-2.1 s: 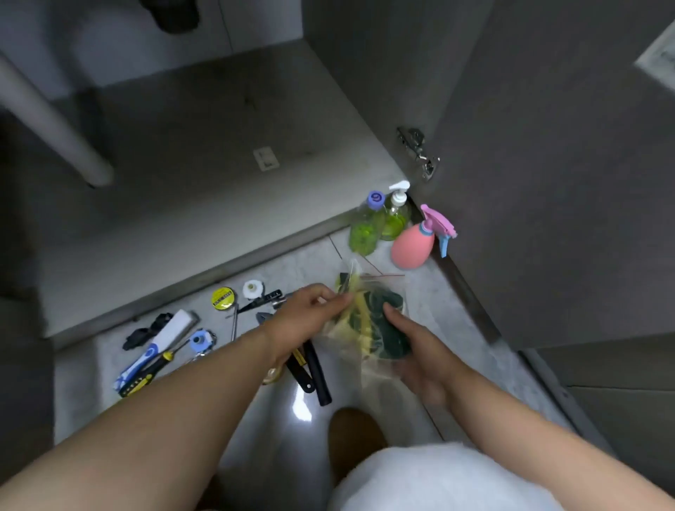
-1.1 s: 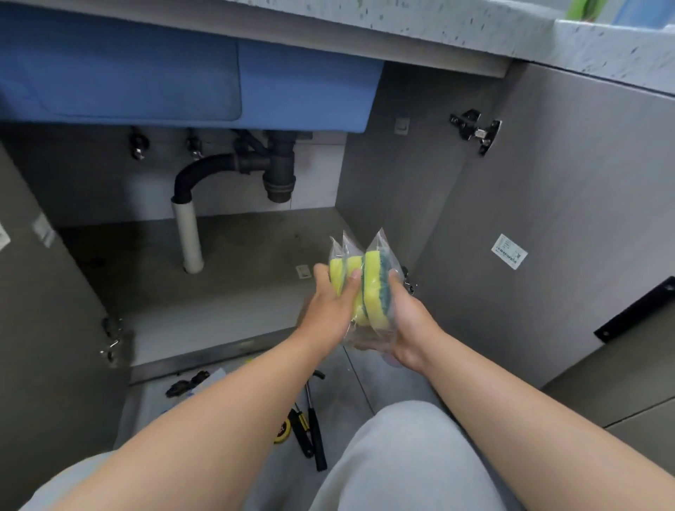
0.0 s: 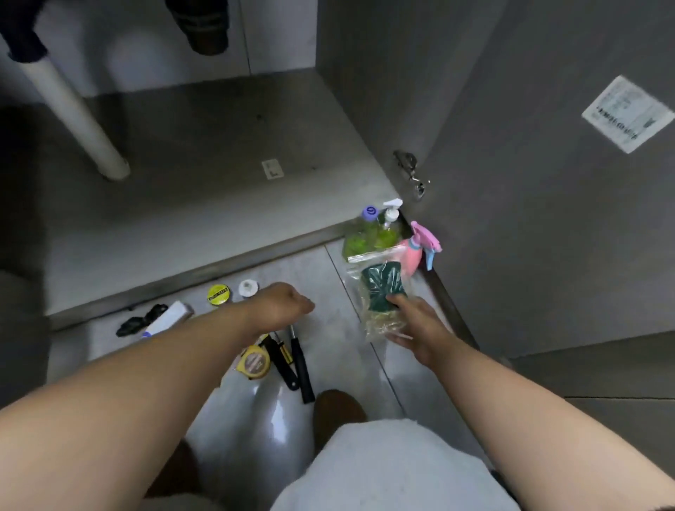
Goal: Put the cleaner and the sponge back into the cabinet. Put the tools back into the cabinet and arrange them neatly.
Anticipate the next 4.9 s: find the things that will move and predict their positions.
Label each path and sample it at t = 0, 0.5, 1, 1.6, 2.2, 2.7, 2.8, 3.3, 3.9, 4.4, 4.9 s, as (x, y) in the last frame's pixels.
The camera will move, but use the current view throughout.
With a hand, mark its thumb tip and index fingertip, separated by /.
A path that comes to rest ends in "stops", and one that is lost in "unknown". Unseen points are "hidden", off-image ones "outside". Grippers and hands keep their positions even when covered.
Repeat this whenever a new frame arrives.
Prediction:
bagged yellow-green sponges: (381, 290) (374, 280) (363, 275) (368, 278) stops
white round fitting: (248, 288) (248, 288) (248, 288) (248, 288) (250, 289) (313, 271) (313, 268) (292, 262) stops
blue round fitting: (192, 332) (192, 332) (192, 332) (192, 332) (192, 332) (197, 331) (197, 330) (248, 303) (281, 295) (296, 283) (297, 283)
yellow-black striped screwdriver: (214, 349) (214, 349) (214, 349) (214, 349) (214, 349) (214, 349) (214, 349) (214, 349) (214, 349) (214, 349) (230, 305)
left hand: (312, 300)/(304, 313) (284, 325)/(282, 326) (220, 311)/(224, 304) (210, 322)/(224, 291) (191, 336)/(178, 308) (189, 333)/(194, 328) (190, 330)/(194, 324) (244, 301)/(242, 296) (275, 296)/(272, 293) (272, 361)/(302, 335) (247, 343)/(264, 326)
right hand: (386, 297)/(391, 301) (379, 283)/(395, 287) (366, 272)/(379, 266) (269, 310)/(253, 292) (261, 290)/(252, 283) (320, 270)/(315, 269) (319, 265)/(313, 266) (303, 268)/(300, 259) (278, 298)/(282, 294) (305, 280)/(305, 280) (303, 290)/(303, 272)

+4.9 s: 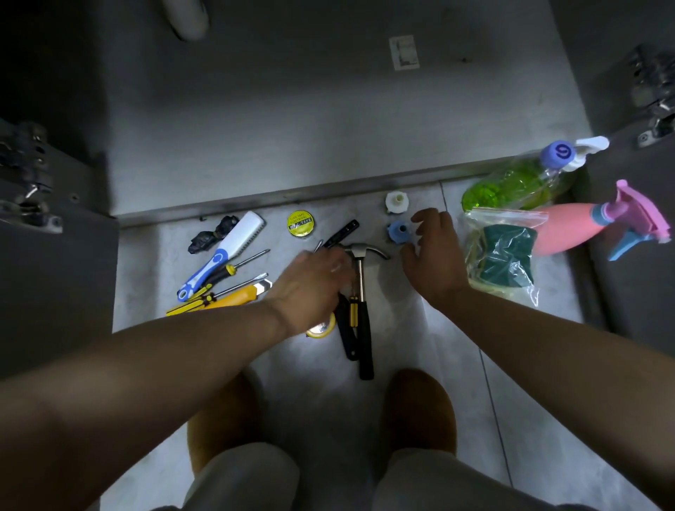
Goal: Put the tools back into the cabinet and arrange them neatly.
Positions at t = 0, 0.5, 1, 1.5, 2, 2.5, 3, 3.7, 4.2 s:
yellow-labelled tape roll: (301, 223) (302, 242) (328, 255) (351, 260) (419, 276) (544, 333) (556, 292) stops
small black bundle: (213, 234) (213, 234) (213, 234) (218, 234) (323, 232) (505, 284) (485, 294) (565, 338) (574, 352)
yellow-black striped screwdriver: (319, 247) (290, 310) stops
left hand: (331, 296)/(352, 279) (295, 254)/(307, 226) (309, 244)/(306, 248) (210, 250)/(212, 238) (301, 244)/(303, 234) (479, 289)/(478, 283) (450, 300)/(453, 296) (523, 347)/(515, 336) (434, 317)/(435, 318)
right hand: (410, 246)/(416, 222) (370, 269)/(360, 250) (318, 271)/(321, 244) (337, 274)/(349, 251) (409, 289)/(420, 266) (543, 336)/(555, 326) (550, 315)/(572, 286) (531, 341)/(519, 334) (553, 345)/(560, 360)

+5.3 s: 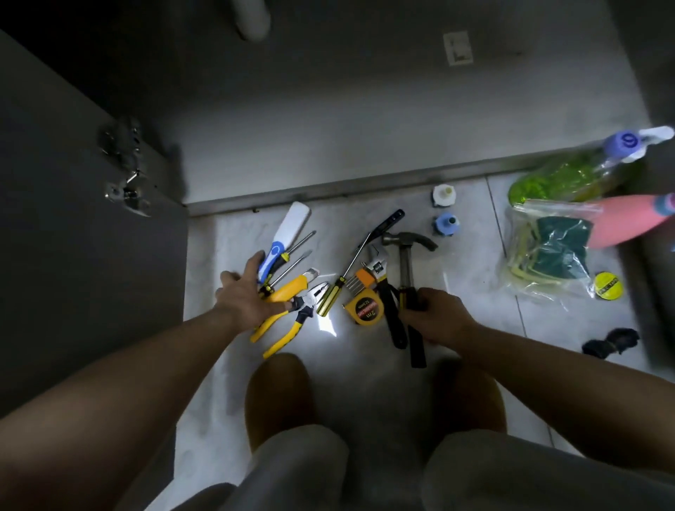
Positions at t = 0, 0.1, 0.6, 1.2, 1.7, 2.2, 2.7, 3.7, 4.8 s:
black-handled claw hammer: (410, 297) (414, 296) (422, 295) (385, 280) (278, 296) (248, 286) (232, 286) (222, 286) (226, 275)
adjustable wrench: (386, 296) (386, 296) (386, 296) (386, 296) (386, 296) (402, 288) (405, 284) (286, 299) (264, 283)
yellow-handled pliers: (295, 314) (298, 314) (328, 314) (355, 342) stops
yellow utility knife: (292, 287) (294, 288) (328, 283) (349, 307) stops
blue and white scrub brush: (282, 242) (286, 242) (334, 240) (338, 247) stops
screwdriver with dotted black-yellow grip: (287, 254) (295, 250) (346, 234) (343, 250) (338, 270) stops
yellow-black striped screwdriver: (276, 282) (298, 274) (347, 260) (342, 301) stops
left hand: (294, 305)/(263, 250) (300, 301)/(280, 248) (329, 294)/(322, 242) (342, 274)/(338, 273) (288, 278)/(300, 284) (251, 286)/(253, 283) (240, 288)/(235, 279) (289, 287)/(297, 285) (231, 294)/(229, 271)
right hand: (398, 312)/(409, 310) (405, 307)/(411, 311) (417, 313)/(415, 310) (388, 309)/(388, 300) (291, 325)/(306, 302) (414, 309)/(417, 302) (404, 303)/(409, 298) (280, 317)/(290, 304) (325, 306)/(316, 305)

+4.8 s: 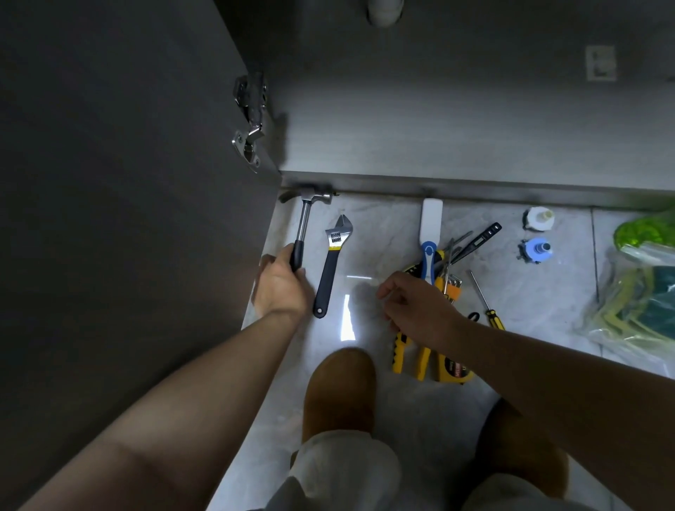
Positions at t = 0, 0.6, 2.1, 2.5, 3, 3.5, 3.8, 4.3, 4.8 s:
adjustable wrench: (330, 266) (333, 258) (330, 251) stops
yellow-handled pliers: (411, 353) (411, 353) (411, 353) (420, 321) (414, 320) (342, 263) (354, 256) (360, 249) (359, 248)
yellow utility knife: (439, 306) (439, 306) (460, 306) (473, 310) (483, 314) (403, 251) (412, 274) (422, 259) (396, 253)
left hand: (297, 268)/(300, 246) (330, 280)/(326, 265) (412, 313)/(421, 288) (412, 338)/(401, 300) (410, 342)/(417, 312) (352, 270)/(353, 275) (362, 285)/(345, 261) (372, 285)/(346, 261) (373, 277)/(343, 257)
right hand: (392, 303)/(382, 299) (460, 281)/(465, 275) (435, 304)/(445, 324) (456, 298)/(466, 307) (459, 313)/(474, 315) (408, 269)/(405, 237) (420, 287)/(421, 262) (421, 277)/(430, 262) (398, 265)/(404, 252)

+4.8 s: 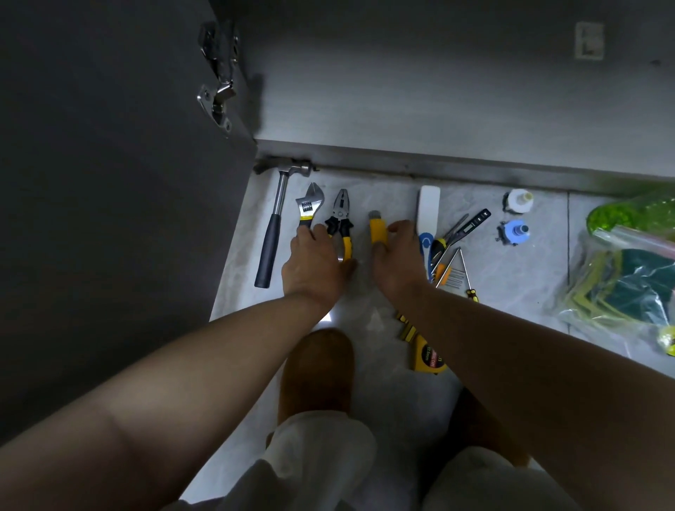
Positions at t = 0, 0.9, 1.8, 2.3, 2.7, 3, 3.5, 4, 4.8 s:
yellow utility knife: (378, 232) (372, 239) (362, 238) (371, 230) stops
blue and white scrub brush: (426, 230) (426, 230) (426, 230) (437, 228) (511, 239) outside outside (642, 403) (654, 362)
small yellow screwdriver: (470, 291) (470, 291) (470, 291) (470, 291) (470, 291) (481, 307) (483, 316) (489, 306) (502, 286)
left hand: (354, 257)/(323, 236) (292, 252)/(297, 216) (347, 269)/(341, 218) (347, 266)/(336, 218) (397, 263)/(396, 238) (508, 318)/(511, 302) (499, 324)/(500, 318) (545, 349)/(577, 330) (480, 286)/(487, 272)
right hand: (379, 245)/(386, 231) (375, 265)/(383, 241) (365, 264)/(375, 236) (422, 254)/(435, 250) (491, 258)/(494, 267) (604, 393)/(620, 393) (612, 402)/(607, 411) (603, 403)/(635, 413) (647, 334)/(607, 343)

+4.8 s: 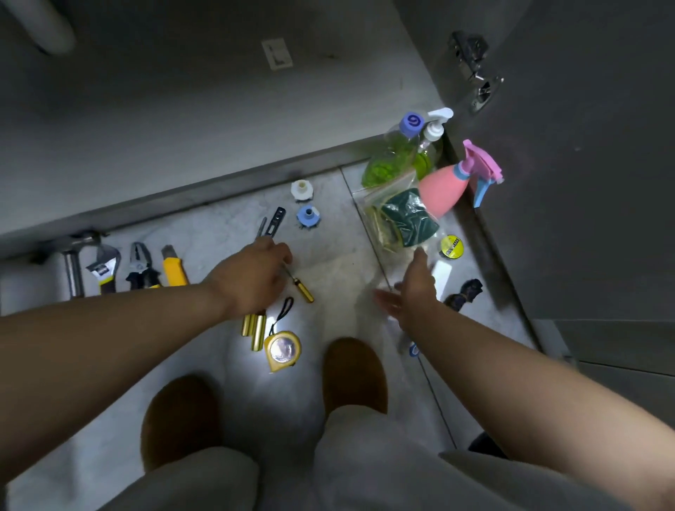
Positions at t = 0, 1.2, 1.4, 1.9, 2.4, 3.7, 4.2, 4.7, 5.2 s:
screwdriver with dotted black-yellow grip: (260, 230) (232, 262) (198, 272) (197, 267) (194, 268) (203, 271) stops
yellow-black striped screwdriver: (248, 323) (263, 296) (249, 288) (198, 280) (189, 281) (164, 276) stops
yellow-black striped screwdriver: (259, 328) (259, 328) (259, 328) (259, 328) (259, 328) (295, 309) (283, 305) (226, 263) (226, 260)
small yellow screwdriver: (301, 287) (301, 287) (301, 287) (301, 287) (301, 287) (308, 293) (318, 266) (266, 257) (273, 257)
left hand: (280, 276)/(286, 260) (247, 292)/(232, 286) (220, 297)/(206, 293) (222, 294)/(203, 272) (205, 308)/(209, 279) (285, 372)/(313, 327) (297, 336)/(295, 328) (264, 279)/(264, 273) (253, 286)/(250, 261)
right hand: (413, 253)/(404, 272) (276, 305)/(288, 302) (270, 303)/(287, 305) (242, 302)/(252, 304) (235, 295)/(244, 292) (321, 306)/(305, 289) (321, 288)/(321, 286) (272, 273)/(274, 259) (276, 271)/(273, 260)

